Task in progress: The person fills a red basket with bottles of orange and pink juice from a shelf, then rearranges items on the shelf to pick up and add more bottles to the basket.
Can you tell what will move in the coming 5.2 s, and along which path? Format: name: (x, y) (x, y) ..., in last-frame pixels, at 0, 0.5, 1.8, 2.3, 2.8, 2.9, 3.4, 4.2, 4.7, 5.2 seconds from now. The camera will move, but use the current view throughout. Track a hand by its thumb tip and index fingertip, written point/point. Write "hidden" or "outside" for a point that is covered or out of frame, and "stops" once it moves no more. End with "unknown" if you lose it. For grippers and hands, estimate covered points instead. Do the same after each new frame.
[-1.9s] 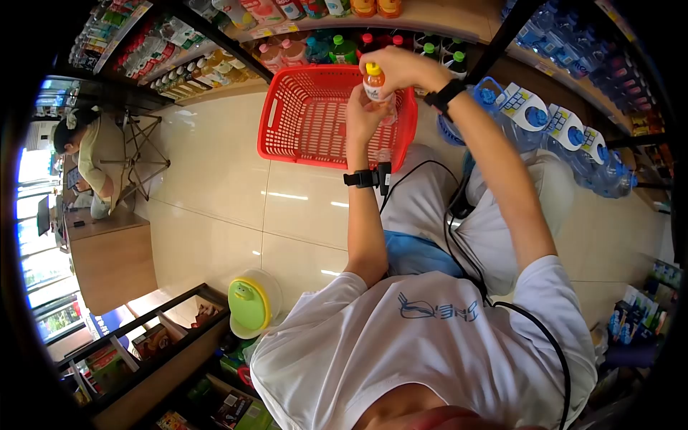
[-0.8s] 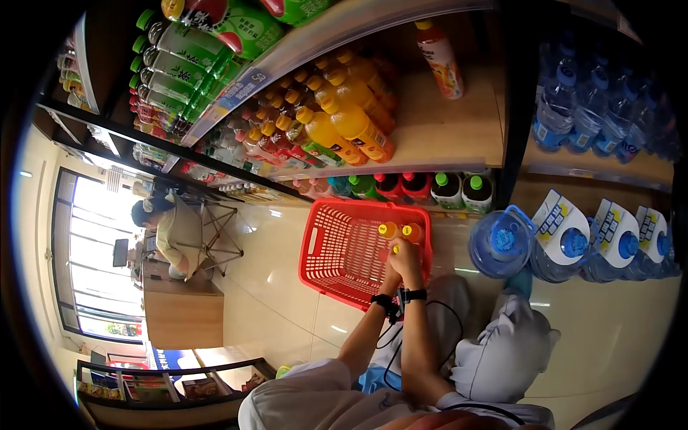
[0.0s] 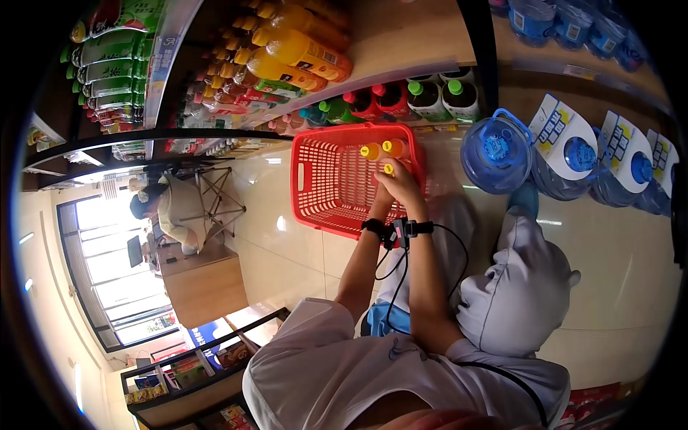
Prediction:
pink juice bottle with yellow cap: outside outside outside (306, 196) (375, 177) (376, 176) (399, 180) (399, 186) stops
left hand: (401, 183)/(401, 174) (402, 186)/(401, 176) outside (296, 196)/(318, 182) (372, 185)/(384, 180) (377, 183)/(391, 179) (381, 182)/(391, 173) (386, 185)/(391, 178) stops
right hand: (375, 171)/(381, 160) (379, 176)/(389, 161) outside (316, 198)/(312, 188) (375, 184)/(375, 182) (379, 186)/(378, 183) (393, 186)/(390, 175) (393, 192)/(392, 181) (391, 193)/(392, 183) (395, 192)/(398, 177)

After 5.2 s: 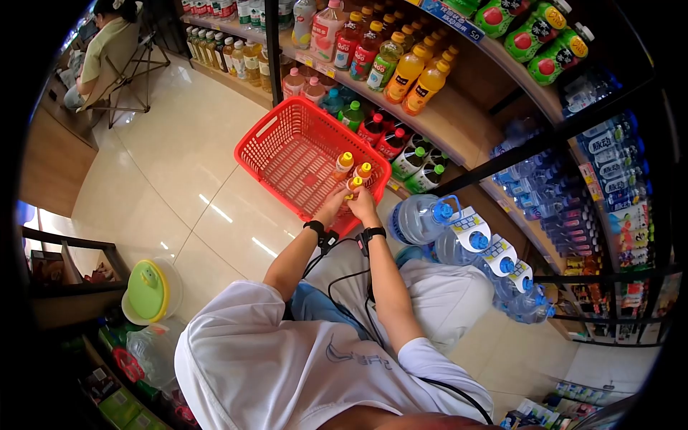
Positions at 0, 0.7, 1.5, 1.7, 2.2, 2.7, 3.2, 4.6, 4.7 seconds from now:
left hand: (348, 190)/(352, 191) (347, 188)/(348, 186) (336, 154)/(345, 152) (302, 174)/(308, 174) (288, 188)/(294, 188) (295, 205)/(301, 202) (288, 226)/(293, 222) (433, 113)/(426, 116) (426, 105)/(421, 111)
right hand: (345, 199)/(354, 191) (349, 195)/(352, 190) (432, 73)/(438, 59) (430, 72)/(435, 57) (432, 71)/(436, 56) (433, 72)/(437, 55) (434, 74)/(436, 54) (451, 57)/(449, 50) (441, 70)/(443, 60)

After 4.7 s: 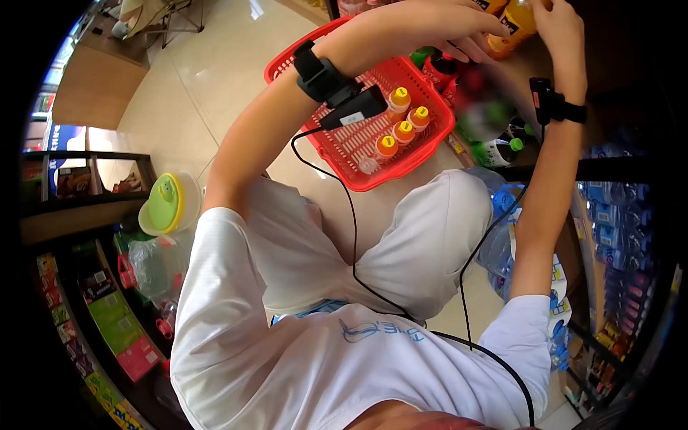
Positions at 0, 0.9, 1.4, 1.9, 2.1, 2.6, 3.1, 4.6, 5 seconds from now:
orange juice bottle: (514, 26) (375, 76) (377, 80) (380, 83) (382, 84) (387, 90) (388, 89) (391, 95) (391, 95)
orange juice bottle: (489, 5) (489, 5) (489, 5) (489, 5) (489, 5) (489, 5) (489, 5) (484, 4) (474, 2)
left hand: (507, 27)/(500, 40) (384, 45)/(383, 61) (357, 61)/(365, 69) (379, 63)/(375, 74) (392, 65)/(381, 76) (402, 74)/(392, 79) (405, 74)/(400, 82) (464, 17)/outside outside
right hand: outside (367, 55)/(377, 43) (376, 65)/(376, 61) (389, 74)/(394, 69) (391, 97)/(397, 88) (407, 98)/(407, 86) (405, 104)/(405, 90) outside outside

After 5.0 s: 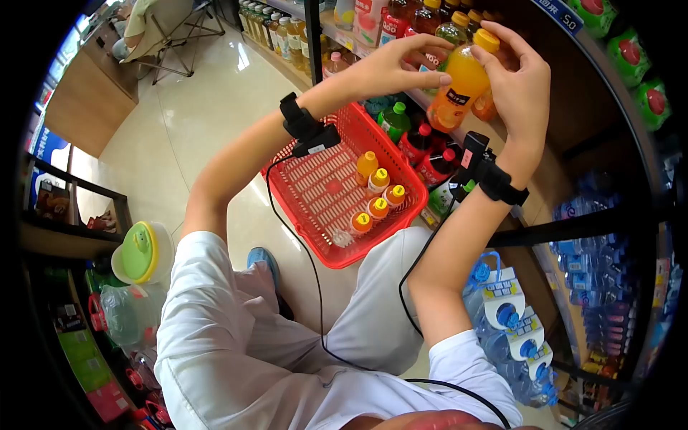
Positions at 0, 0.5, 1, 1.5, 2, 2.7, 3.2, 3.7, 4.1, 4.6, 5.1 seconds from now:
orange juice bottle: (460, 84) (332, 137) (331, 145) (330, 171) (344, 173) (329, 170) stops
orange juice bottle: (485, 105) (485, 105) (485, 105) (485, 105) (485, 105) (485, 105) (500, 85) (378, 137) (337, 175) (350, 188) (351, 184)
left hand: (445, 82)/(450, 48) (342, 136)/(379, 124) (336, 145)/(354, 149) (336, 166)/(346, 166) (339, 176)/(349, 170) (407, 131)/(411, 137) (415, 111)/(421, 113) (358, 116)/(365, 140) (340, 156)/(338, 170) (350, 158)/(346, 164) (347, 168)/(344, 169)
right hand: (475, 41)/(484, 21) (352, 122)/(362, 107) (357, 128)/(361, 116) (346, 167)/(344, 159) (348, 167)/(348, 157) (472, 53)/(484, 57) (515, 54)/(532, 56) (381, 107)/(391, 94) (344, 171)/(345, 162) (357, 183)/(359, 174) (352, 189)/(357, 178)

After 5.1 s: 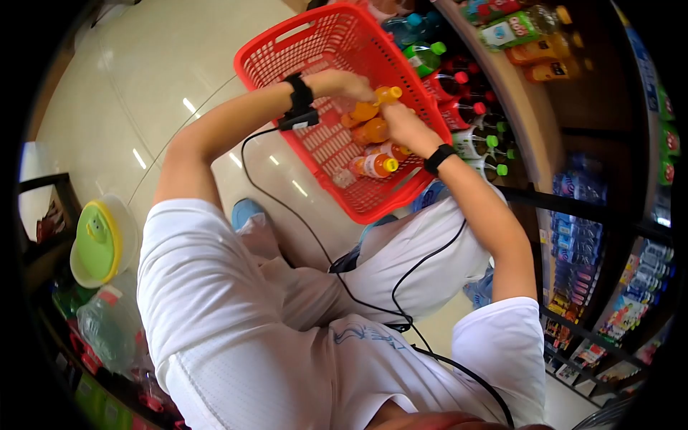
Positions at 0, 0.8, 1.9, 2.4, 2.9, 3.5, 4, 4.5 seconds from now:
orange juice bottle: (542, 49) (533, 46) (348, 127) (340, 125) (345, 139) (364, 145) (350, 151) (350, 151)
left hand: (363, 111)/(351, 110) (515, 89)/(508, 78) (355, 105)/(340, 113) (346, 106)/(335, 115) (353, 113)/(346, 123) (368, 131)/(355, 139) (507, 69)/(501, 86) (539, 66)/(529, 68)
right hand: (372, 138)/(376, 124) (563, 36)/(580, 36) (363, 119)/(363, 105) (343, 125)/(343, 114) (351, 141)/(347, 131) (358, 159)/(355, 144) (551, 66)/(547, 64) (567, 53)/(572, 55)

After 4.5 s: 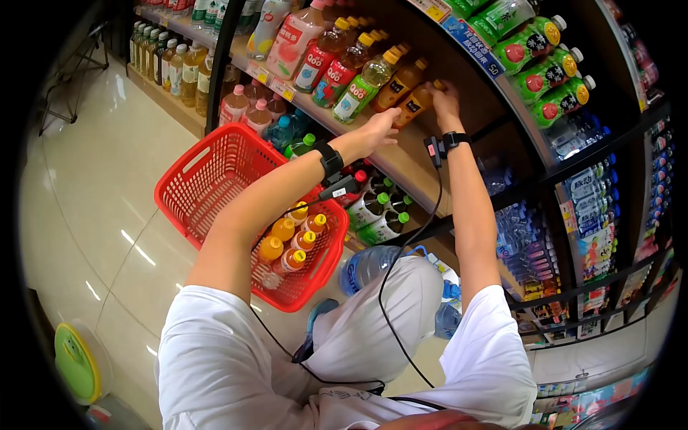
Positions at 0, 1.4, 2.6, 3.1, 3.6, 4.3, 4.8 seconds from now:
orange juice bottle: (415, 104) (257, 229) (255, 237) stops
orange juice bottle: (399, 85) (399, 85) (398, 87) (409, 100) (266, 252) (261, 267) (260, 269)
left hand: (397, 110)/(395, 115) (242, 237)/(242, 228) (392, 132)/(389, 121) (368, 140)/(369, 131) (268, 240)/(272, 238) (274, 239)/(268, 241) (274, 239)/(264, 243)
right hand: (426, 81)/(435, 80) (253, 225)/(251, 214) (414, 69)/(430, 60) (426, 82)/(436, 74) (271, 243)/(268, 220) (267, 271)/(262, 257) (266, 273)/(260, 256)

